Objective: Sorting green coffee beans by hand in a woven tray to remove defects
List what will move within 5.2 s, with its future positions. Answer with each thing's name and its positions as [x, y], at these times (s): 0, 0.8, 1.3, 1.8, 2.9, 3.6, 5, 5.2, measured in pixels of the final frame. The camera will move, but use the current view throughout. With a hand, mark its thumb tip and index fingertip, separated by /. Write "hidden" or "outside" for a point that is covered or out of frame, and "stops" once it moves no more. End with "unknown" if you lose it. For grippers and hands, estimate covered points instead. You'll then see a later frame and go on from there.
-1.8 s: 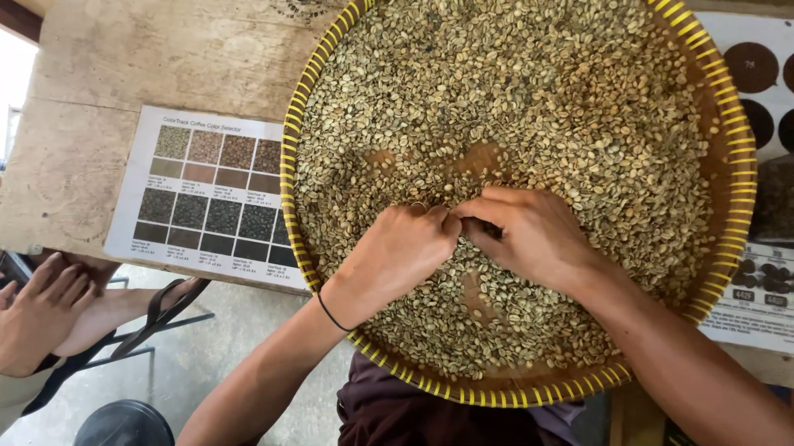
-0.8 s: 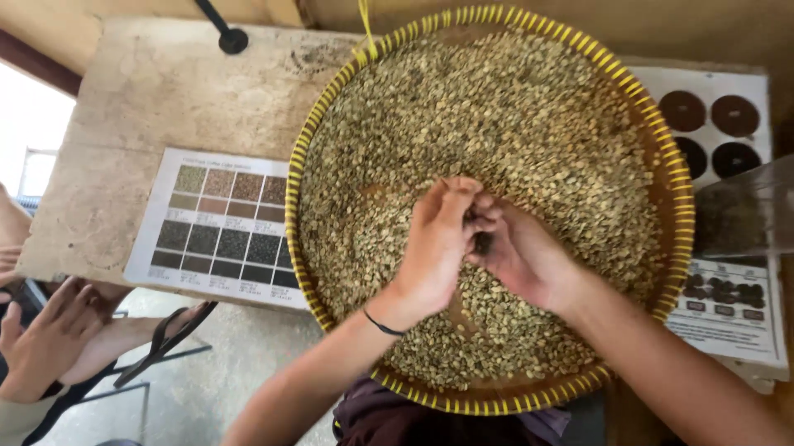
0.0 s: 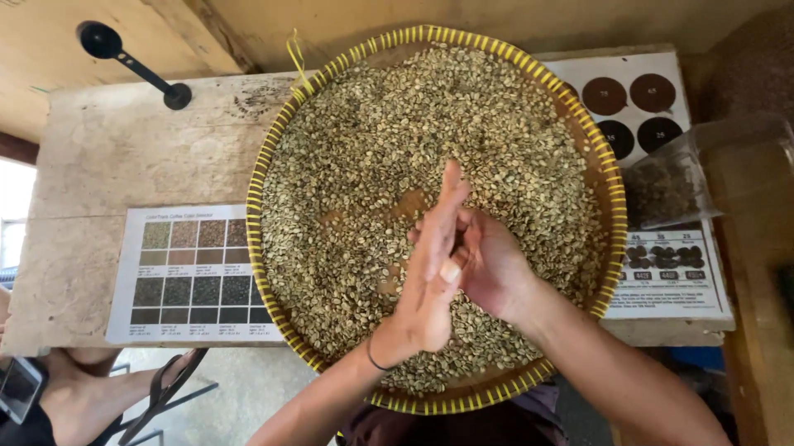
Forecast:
handful of dark defective coffee beans: [460, 238] [715, 179] hidden hidden hidden hidden hidden hidden
handful of dark defective coffee beans: hidden hidden hidden hidden hidden [446, 197] [448, 248] [446, 255]
left hand: [459, 268]/[466, 183] [415, 244]/[409, 198] [404, 233]/[391, 193] [359, 208]/[335, 178] [399, 230]/[408, 225] [397, 218]/[400, 210] [413, 232]/[417, 223] [412, 228]/[422, 218]
right hand: [466, 211]/[434, 213] [746, 171]/[716, 160] [634, 181]/[605, 156] [392, 256]/[411, 195] [438, 211]/[423, 214] [433, 213]/[437, 206] [435, 256]/[432, 255] [434, 262]/[430, 258]

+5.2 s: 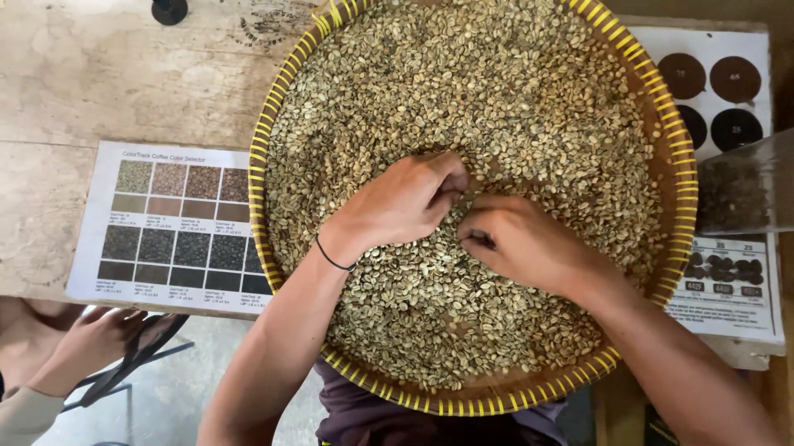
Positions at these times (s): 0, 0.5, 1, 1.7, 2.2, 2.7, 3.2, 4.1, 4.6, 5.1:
handful of dark defective coffee beans: [483, 239] [517, 194] [524, 208] [520, 204] [493, 250] [513, 223] [525, 219] [490, 250] [499, 227] [509, 200]
small bunch of dark defective coffee beans: hidden hidden hidden [457, 239] [445, 220] [457, 243] [458, 235] [432, 181] [430, 182] hidden
left hand: [449, 202]/[462, 191] [472, 179]/[492, 182] [464, 162]/[478, 181] [463, 261]/[472, 252] [450, 235]/[460, 214] [462, 263]/[469, 257] [473, 250]/[473, 243] [455, 162]/[459, 164] [451, 163]/[463, 168] [467, 164]/[481, 185]
right hand: [469, 245]/[462, 240] [487, 189]/[481, 186] [503, 218]/[493, 212] [501, 221]/[500, 217] [477, 265]/[466, 260] [503, 237]/[486, 226] [506, 236]/[497, 235] [475, 258]/[463, 256] [474, 258]/[466, 260] [481, 204]/[477, 206]

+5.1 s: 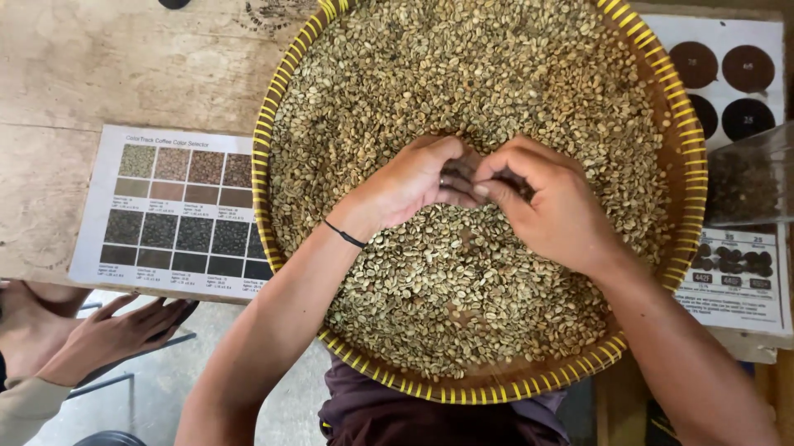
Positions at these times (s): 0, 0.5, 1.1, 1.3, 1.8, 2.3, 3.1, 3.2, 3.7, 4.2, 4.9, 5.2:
handful of dark defective coffee beans: [514, 183] [500, 237] [497, 225] [525, 199] [537, 182] hidden hidden hidden [513, 219] [523, 208] [540, 190] [527, 206]
left hand: [470, 146]/[485, 168] [464, 139]/[463, 173] [468, 223]/[469, 227] [468, 235]/[473, 231] [468, 242]/[469, 237] [463, 237]/[461, 239] [458, 150]/[469, 154] [460, 155]/[473, 162] [480, 199]/[484, 204] [480, 239]/[483, 232] [465, 180]/[475, 187] [478, 208]/[481, 211]
right hand: [485, 187]/[481, 189] [481, 256]/[471, 250] [494, 239]/[476, 228] [509, 211]/[501, 204] [516, 196]/[501, 198] [511, 243]/[492, 247] [502, 214]/[489, 208] [502, 223]/[493, 214] [501, 235]/[489, 227] [526, 213]/[504, 214] [522, 203]/[514, 199] [506, 218]/[503, 209]

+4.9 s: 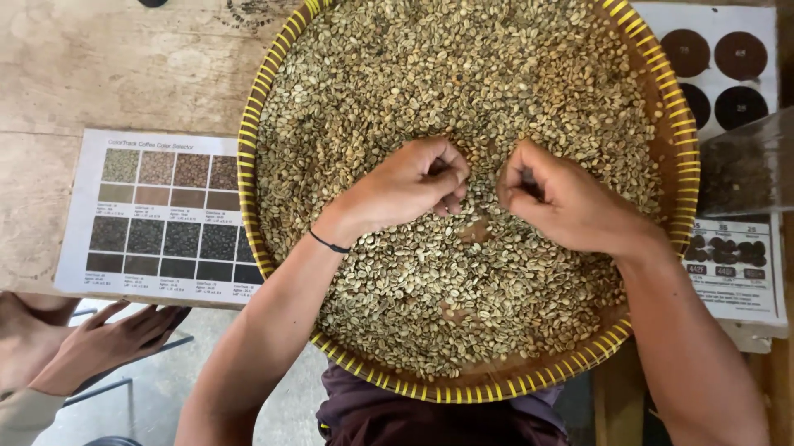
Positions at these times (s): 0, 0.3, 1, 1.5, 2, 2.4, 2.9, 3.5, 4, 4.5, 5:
handful of dark defective coffee beans: [531, 187] [518, 203] [523, 191] [507, 209] [533, 167] [514, 190] [508, 195] [526, 175] [518, 181] [511, 187] [503, 192]
left hand: [454, 178]/[465, 185] [468, 207]/[472, 209] [464, 225]/[468, 217] [455, 156]/[462, 166] [460, 172]/[472, 176] [472, 205]/[474, 199] [454, 197]/[461, 193] [458, 204]/[461, 198] [460, 166]/[463, 171] [450, 142]/[467, 146] [452, 157]/[464, 158]
right hand: [513, 200]/[504, 196] [497, 216]/[494, 207] [511, 204]/[501, 198] [485, 215]/[480, 206] [526, 182]/[508, 185] [503, 198]/[492, 201] [489, 204]/[484, 191] [510, 184]/[495, 184] [512, 182]/[494, 197] [502, 175]/[486, 187] [479, 193]/[480, 185]

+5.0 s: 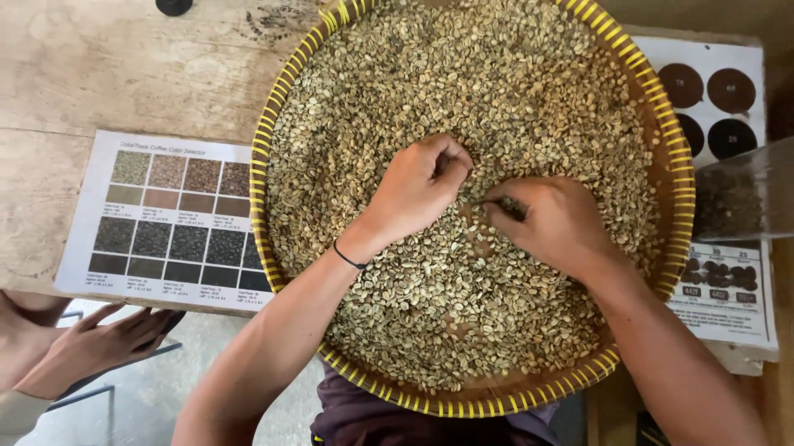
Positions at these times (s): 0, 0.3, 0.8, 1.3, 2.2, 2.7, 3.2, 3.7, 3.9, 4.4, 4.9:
handful of dark defective coffee beans: [510, 208] [505, 210] [537, 184] [517, 212] [537, 211] [539, 197] [508, 225] [486, 243] hidden hidden hidden
left hand: [462, 172]/[473, 173] [456, 174]/[466, 177] [465, 200]/[469, 193] [447, 152]/[457, 173] [463, 161]/[474, 183] [440, 164]/[440, 179] [450, 212]/[453, 209] [443, 196]/[450, 186] [437, 192]/[445, 184] [412, 206]/[423, 203] [420, 214]/[418, 220]
right hand: [487, 208]/[487, 200] [485, 214]/[489, 206] [526, 201]/[519, 191] [498, 220]/[496, 208] [515, 231]/[502, 223] [519, 212]/[511, 211] [484, 233]/[475, 226] [468, 246]/[466, 239] [472, 246]/[469, 236] [520, 181]/[514, 180] [520, 185]/[496, 183]

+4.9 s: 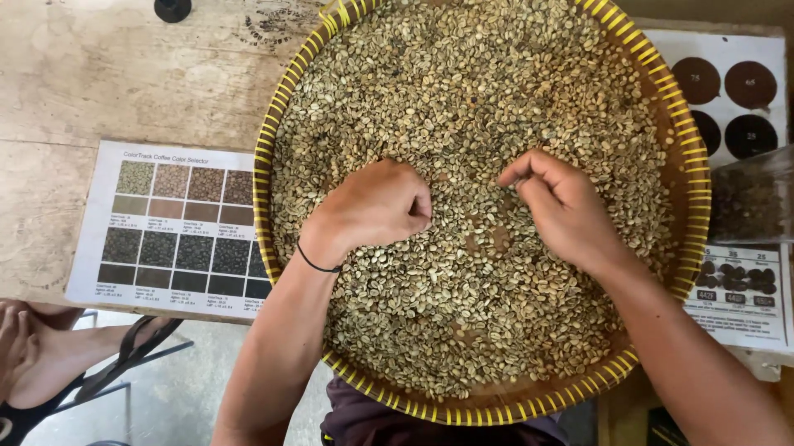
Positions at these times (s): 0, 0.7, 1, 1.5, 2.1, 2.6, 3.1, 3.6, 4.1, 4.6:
handful of dark defective coffee beans: hidden [461, 219] [476, 198] [450, 196] hidden hidden [450, 233] [489, 196] [484, 191] [478, 185]
small bunch of dark defective coffee beans: hidden hidden hidden hidden hidden hidden [370, 237] [381, 218] [393, 199] [406, 178]
left hand: [424, 223]/[422, 230] [408, 215]/[415, 218] [416, 218]/[419, 219] [409, 145]/[418, 144] [407, 146]/[429, 156] [384, 223]/[396, 215] [379, 239]/[383, 235] [392, 222]/[394, 227] [407, 141]/[428, 147] [424, 181]/[435, 179]
right hand: [527, 193]/[501, 192] [445, 219]/[432, 215] [452, 212]/[451, 205] [432, 194]/[430, 190] [436, 207]/[438, 200] [455, 195]/[433, 206] [436, 241]/[426, 232] [470, 197]/[459, 190] [438, 200]/[426, 190] [464, 193]/[450, 182]

